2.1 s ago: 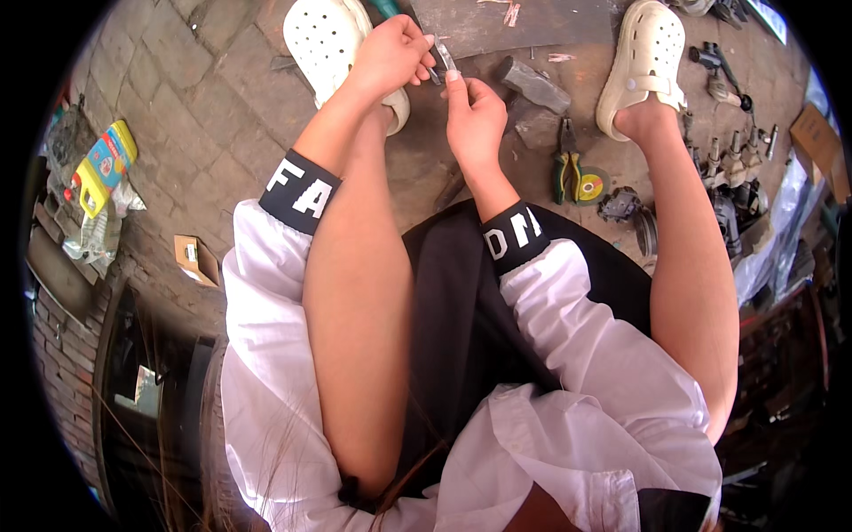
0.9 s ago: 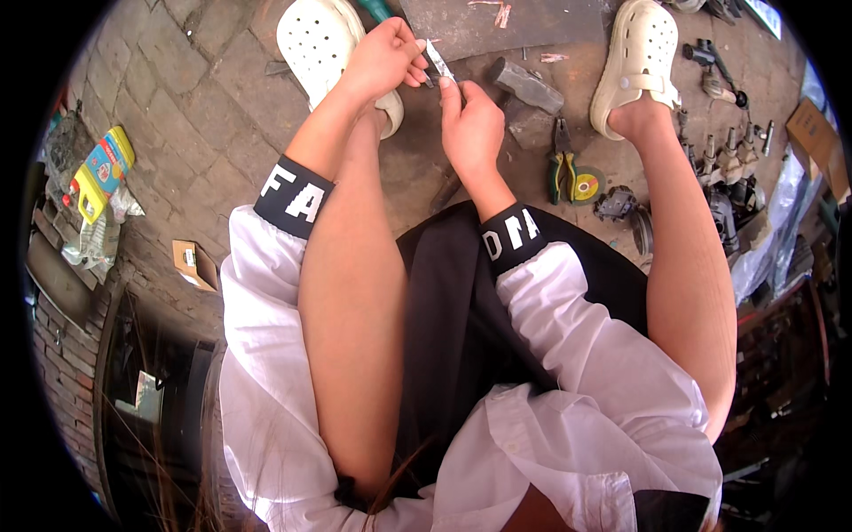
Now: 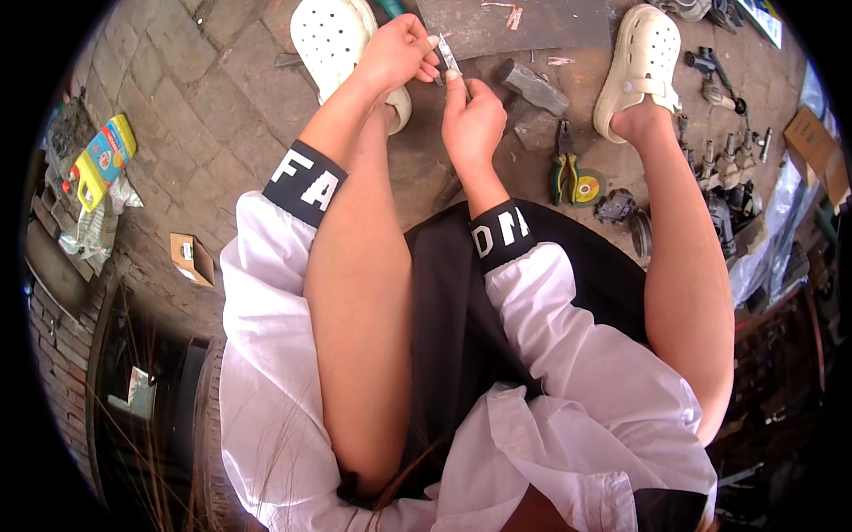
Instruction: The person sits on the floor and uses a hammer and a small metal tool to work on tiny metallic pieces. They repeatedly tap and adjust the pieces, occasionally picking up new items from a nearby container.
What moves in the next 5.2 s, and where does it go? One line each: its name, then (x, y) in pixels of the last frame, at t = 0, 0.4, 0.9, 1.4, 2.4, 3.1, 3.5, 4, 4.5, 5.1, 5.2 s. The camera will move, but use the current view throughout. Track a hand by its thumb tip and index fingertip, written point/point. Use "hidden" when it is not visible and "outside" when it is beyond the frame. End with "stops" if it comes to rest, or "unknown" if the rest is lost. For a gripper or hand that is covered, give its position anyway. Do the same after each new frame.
thin metal blade tool: (450, 61) (518, 56) (474, 54) (492, 48) (454, 62) (450, 63) (447, 57) (516, 11) (551, 16) stops
small copper strip: (442, 36) (442, 40) (429, 43) (448, 54) (438, 48) (435, 49) (437, 45) (445, 45) hidden hidden hidden
left hand: (437, 39)/(427, 45) (436, 40)/(426, 47) (422, 40)/(426, 47) (428, 53)/(438, 55) (429, 50)/(423, 58) (432, 51)/(424, 61) (432, 50)/(424, 60) (439, 53)/(424, 63) (363, 47)/(369, 43) (370, 49)/(357, 35) (377, 36)/(362, 22)
right hand: (451, 73)/(458, 103) (518, 69)/(516, 94) (473, 66)/(459, 81) (462, 53)/(456, 62) (456, 72)/(454, 88) (451, 74)/(455, 93) (447, 70)/(452, 88) (515, 38)/(525, 11) (529, 102)/(550, 115) (515, 94)/(508, 109) (525, 92)/(516, 114)

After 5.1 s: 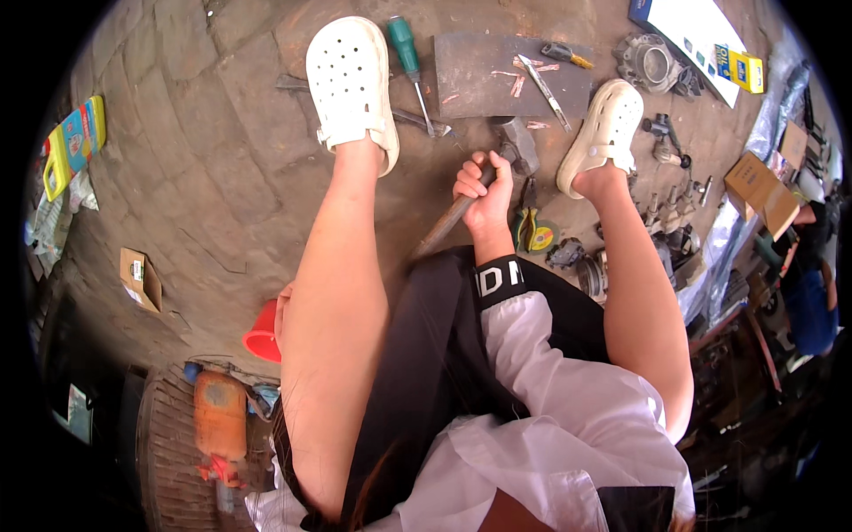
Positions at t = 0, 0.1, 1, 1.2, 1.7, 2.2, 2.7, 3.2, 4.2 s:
sledge hammer with wooden handle: (505, 157) (509, 155) (497, 130) (522, 138) (523, 136) (544, 127) (535, 134) (518, 127) (515, 172)
left hand: (367, 87)/(356, 70) (374, 75)/(362, 58) (374, 61)/(360, 37) (380, 55)/(366, 31) unknown
right hand: (492, 150)/(484, 163) (501, 148)/(491, 168) (462, 144)/(467, 165) (472, 144)/(484, 180) (471, 141)/(482, 171) (500, 137)/(501, 157) (483, 142)/(489, 166) (472, 134)/(481, 159) (454, 172)/(451, 208)

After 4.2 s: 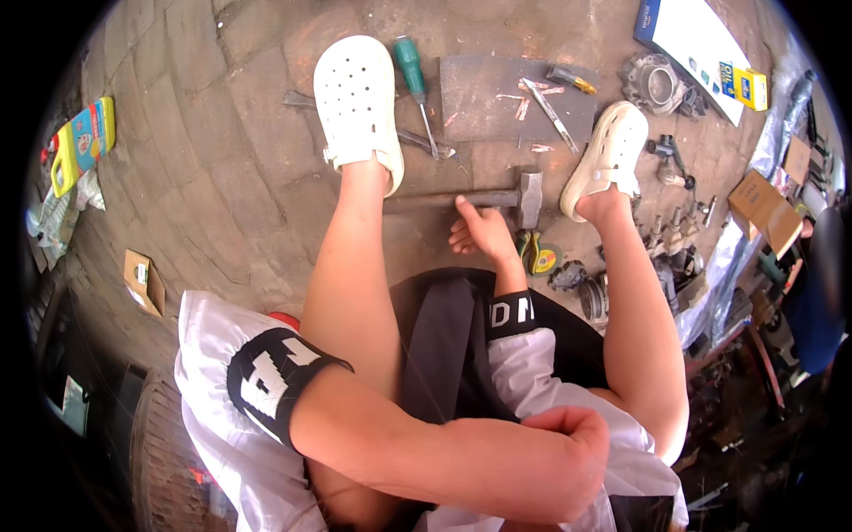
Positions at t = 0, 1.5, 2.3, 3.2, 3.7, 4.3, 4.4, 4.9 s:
thin metal blade tool: (550, 114) (468, 145) (494, 129) (513, 146) (508, 137) (510, 140) (511, 140) (504, 133)
small copper strip: hidden (446, 113) hidden (492, 107) (495, 116) (498, 126) stops
left hand: (527, 432)/(515, 451) (435, 118)/(423, 117) (439, 126)/(439, 117) (481, 107)/(473, 104) (486, 120)/(483, 113) (483, 127)/(484, 123) (482, 126)/(482, 118) (482, 123)/(478, 118)
right hand: (458, 194)/(454, 230) (471, 159)/(475, 162) (466, 131)/(470, 130) (499, 157)/(483, 160) (496, 146)/(487, 148) (499, 147)/(490, 150) (500, 146)/(490, 151) (494, 137)/(485, 158)

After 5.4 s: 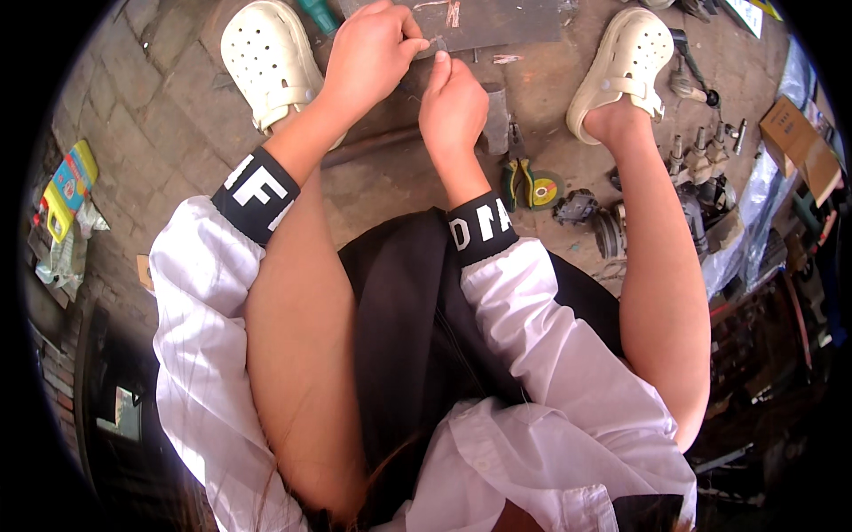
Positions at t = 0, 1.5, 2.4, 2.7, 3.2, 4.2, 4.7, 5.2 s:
thin metal blade tool: (441, 47) (433, 62) (436, 62) (440, 58) (439, 59) (473, 50) (476, 63) (461, 84)
right hand: (439, 56)/(437, 83) (436, 73)/(436, 73) (441, 73)/(443, 72) (445, 70)/(448, 70) (447, 71)/(450, 70) (473, 63)/(472, 62) (480, 71)/(450, 58) (470, 67)/(465, 40)

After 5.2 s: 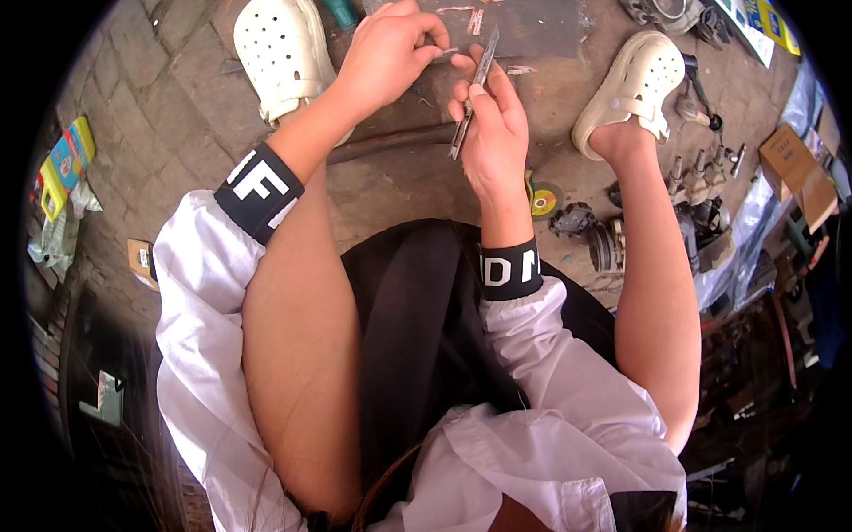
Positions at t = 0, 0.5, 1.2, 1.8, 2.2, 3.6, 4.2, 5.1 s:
thin metal blade tool: (475, 90) (490, 73) (449, 72) (449, 69) (457, 66) (453, 64) (446, 69) (457, 63)
right hand: (487, 75)/(484, 46) (489, 71)/(489, 35) (451, 82)/(440, 85) (450, 77)/(435, 82) (459, 75)/(449, 81) (449, 73)/(455, 63) (442, 78)/(451, 67) (450, 73)/(457, 64)

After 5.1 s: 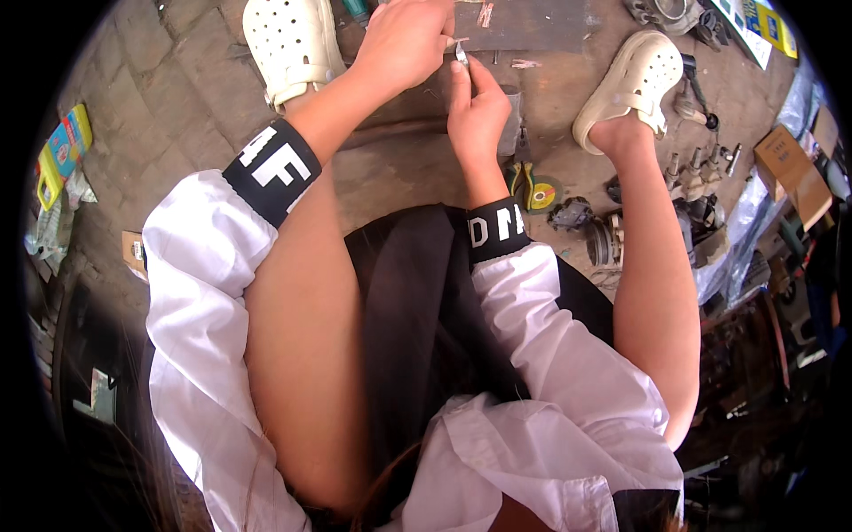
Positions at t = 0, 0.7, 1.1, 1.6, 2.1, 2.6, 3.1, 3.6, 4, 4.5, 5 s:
thin metal blade tool: (462, 56) (456, 56) (461, 55) (457, 53) (465, 50) (465, 51) (461, 53) (464, 52) (489, 50) (508, 58) (494, 62)
right hand: (456, 65)/(462, 57) (452, 64)/(460, 56) (456, 63)/(462, 55) (451, 62)/(455, 57) (459, 57)/(458, 53) (459, 60)/(460, 62) (457, 60)/(458, 67) (464, 57)/(460, 67) (488, 56)/(486, 75) (491, 56)/(485, 82) (464, 49)/(456, 60)

